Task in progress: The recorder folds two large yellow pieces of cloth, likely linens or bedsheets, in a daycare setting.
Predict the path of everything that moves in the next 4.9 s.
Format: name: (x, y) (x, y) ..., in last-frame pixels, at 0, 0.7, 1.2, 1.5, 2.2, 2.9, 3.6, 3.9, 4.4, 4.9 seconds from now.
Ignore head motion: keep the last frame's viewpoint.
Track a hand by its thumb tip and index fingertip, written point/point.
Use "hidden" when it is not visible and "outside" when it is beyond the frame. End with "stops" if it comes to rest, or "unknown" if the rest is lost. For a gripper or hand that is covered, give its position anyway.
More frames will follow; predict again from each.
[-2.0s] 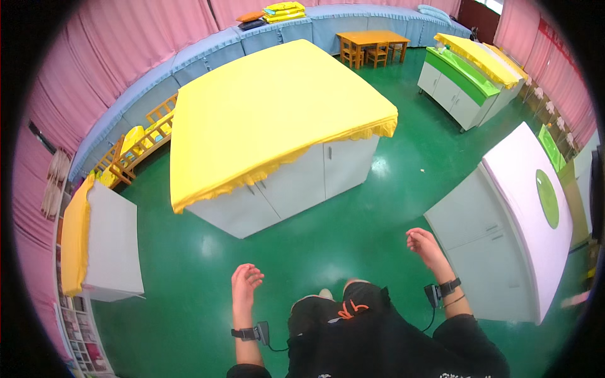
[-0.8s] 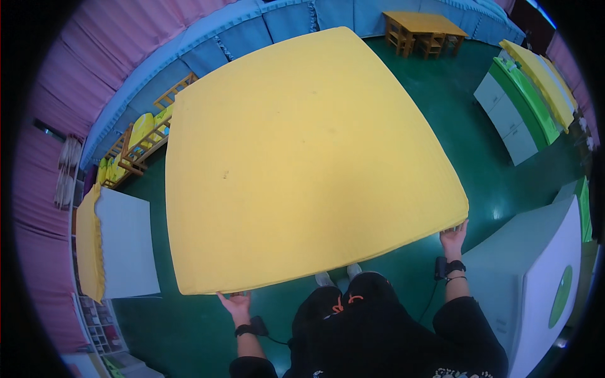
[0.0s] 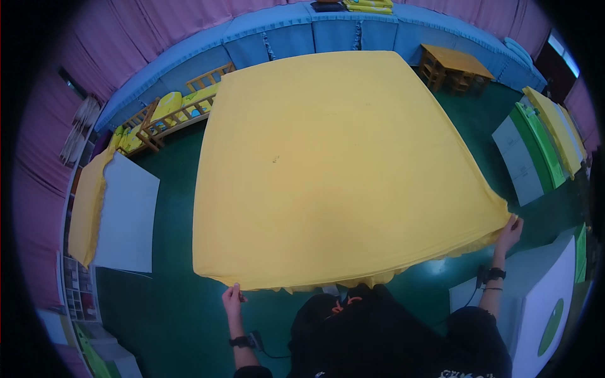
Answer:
large yellow ruffled cloth: (326, 172) (313, 168) (326, 181) (329, 187) (342, 196) (352, 211) (340, 234) (332, 235) (351, 261) (355, 279)
left hand: (236, 284)/(239, 295) (222, 290)/(218, 289) (188, 289)/(182, 298) (173, 318)/(161, 313) (239, 335)/(237, 331) (243, 319)/(245, 316) (212, 330)/(213, 325) (212, 333)/(215, 330) (211, 345)/(215, 336) (210, 359)/(214, 350)
right hand: (514, 214)/(512, 220) (478, 188)/(477, 186) (508, 222)/(506, 221) (495, 231)/(493, 230) (498, 266)/(496, 267) (547, 278)/(539, 267) (487, 322)/(486, 319) (449, 353)/(452, 343) (476, 342)/(468, 334) (460, 366)/(459, 357)

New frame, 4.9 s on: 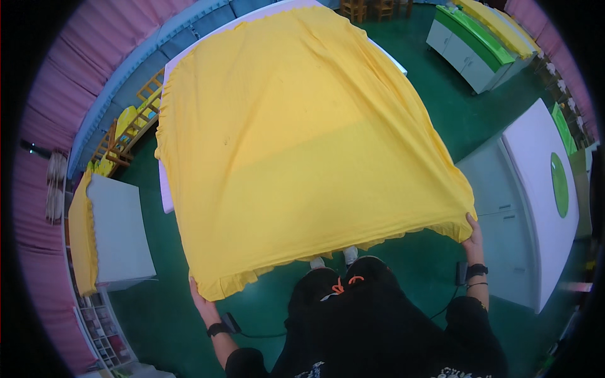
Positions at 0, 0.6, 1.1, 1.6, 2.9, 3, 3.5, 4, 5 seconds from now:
large yellow ruffled cloth: (302, 146) (281, 160) (281, 161) (277, 149) (284, 123) (281, 123) (280, 112) (258, 90) (251, 86)
left hand: (193, 281)/(197, 273) (200, 293)/(202, 289) (195, 289)/(193, 285) (167, 268)/(163, 267) (196, 277)/(193, 272) (198, 275)/(195, 270) (171, 215)/(172, 216) (165, 178)/(156, 177) (160, 178)/(160, 182)
right hand: (466, 215)/(461, 208) (465, 240)/(457, 236) (470, 233)/(468, 228) (485, 214)/(486, 208) (444, 216)/(448, 213) (442, 220)/(446, 217) (437, 200)/(443, 198) (401, 102)/(412, 98) (409, 98)/(409, 103)

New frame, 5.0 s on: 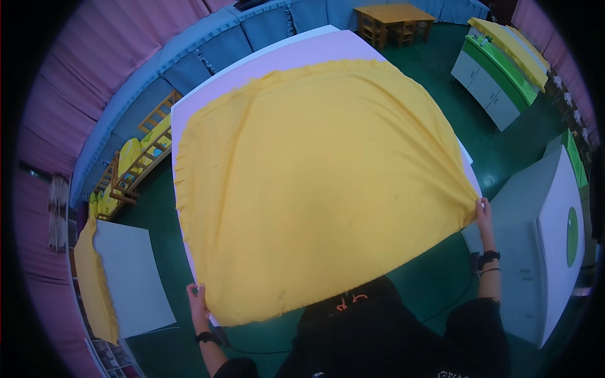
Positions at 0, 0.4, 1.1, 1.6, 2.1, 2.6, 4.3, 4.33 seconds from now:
large yellow ruffled cloth: (312, 184) (303, 202) (334, 250) (359, 276) (362, 316) (352, 346) (385, 376) (386, 376)
left hand: (201, 285)/(201, 289) (211, 307)/(220, 307) (204, 327)/(202, 322) (224, 364)/(223, 356) outside/(236, 376) outside outside outside
right hand: (478, 199)/(476, 204) (462, 233)/(457, 233) (486, 264)/(482, 253) (485, 297)/(479, 288) (492, 319)/(486, 314) (489, 348)/(484, 345) (495, 369)/(494, 373) (494, 370)/(494, 374)

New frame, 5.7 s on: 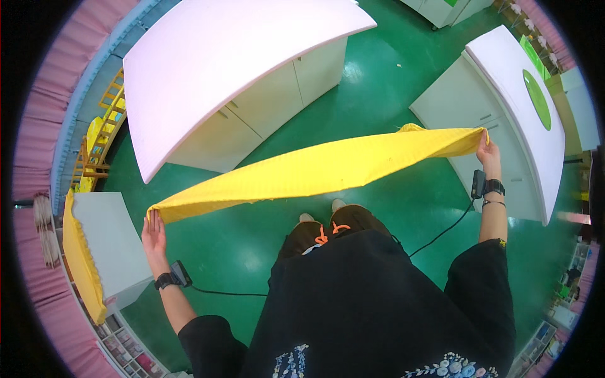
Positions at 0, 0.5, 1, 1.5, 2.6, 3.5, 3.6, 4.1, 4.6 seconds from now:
large yellow ruffled cloth: (317, 170) (325, 188) (325, 197) (338, 221) (344, 227) (336, 183) (338, 178) (349, 148) (351, 157)
left hand: (142, 222)/(147, 214) (136, 256)/(136, 254) (190, 285)/(193, 285) (186, 284)/(186, 283) (189, 310)/(190, 314) (273, 142)/(268, 140) (299, 145)/(295, 141) (352, 152)/(349, 142) (354, 148)/(354, 125)
right hand: (484, 134)/(480, 127) (510, 165)/(507, 166) (492, 217)/(492, 222) (497, 208)/(497, 208) (478, 256)/(480, 258) (422, 153)/(421, 144) (407, 155)/(405, 146) (358, 154)/(357, 138) (357, 160)/(348, 122)

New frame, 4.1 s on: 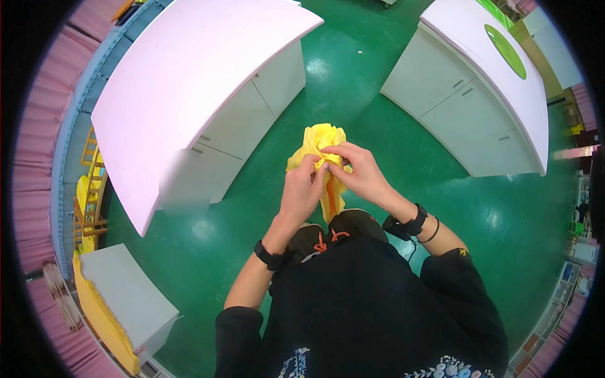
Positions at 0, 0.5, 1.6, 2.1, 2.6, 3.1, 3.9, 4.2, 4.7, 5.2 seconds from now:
large yellow ruffled cloth: (321, 163) (325, 172) (306, 158) (281, 173) (314, 197) (331, 226) (323, 244) (307, 232) (298, 198) (319, 210)
left hand: (325, 167)/(320, 156) (326, 162)/(320, 139) (243, 141)/(241, 127) (164, 172)/(160, 160) (203, 235)/(204, 233) (275, 300)/(279, 299) (253, 303)/(251, 293) (222, 265)/(221, 253) (281, 215)/(286, 208) (299, 211)/(304, 206)
right hand: (332, 167)/(327, 151) (332, 172)/(313, 139) (362, 172)/(363, 156) (397, 183)/(394, 178) (421, 177)/(417, 173) (422, 239)/(419, 236) (425, 205)/(418, 205) (402, 161)/(393, 158) (319, 179)/(303, 166) (303, 189)/(293, 170)

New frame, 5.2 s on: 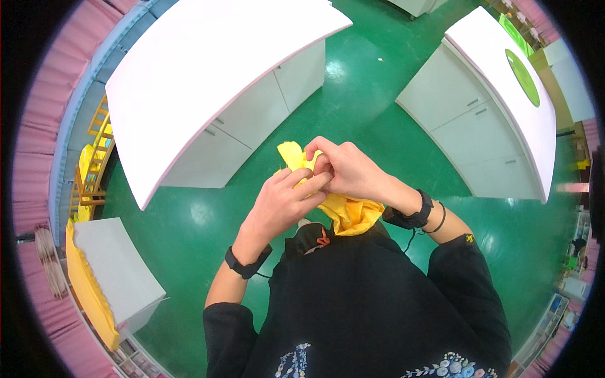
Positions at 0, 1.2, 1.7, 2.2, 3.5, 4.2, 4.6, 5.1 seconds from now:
large yellow ruffled cloth: (333, 200) (289, 183) (296, 198) (299, 195) (238, 248) (221, 202) (265, 203) (292, 210)
left hand: (312, 199)/(318, 194) (267, 208)/(273, 199) (255, 220)/(259, 213) (262, 231)/(269, 219) (151, 288)/(150, 259) (142, 221)/(161, 193) (197, 229)/(222, 215) (257, 226)/(259, 219)
right hand: (319, 178)/(314, 157) (296, 162)/(297, 150) (351, 175)/(347, 171) (345, 161)/(347, 145) (299, 178)/(280, 161) (295, 201)/(282, 187) (305, 169)/(298, 174) (336, 184)/(330, 184)

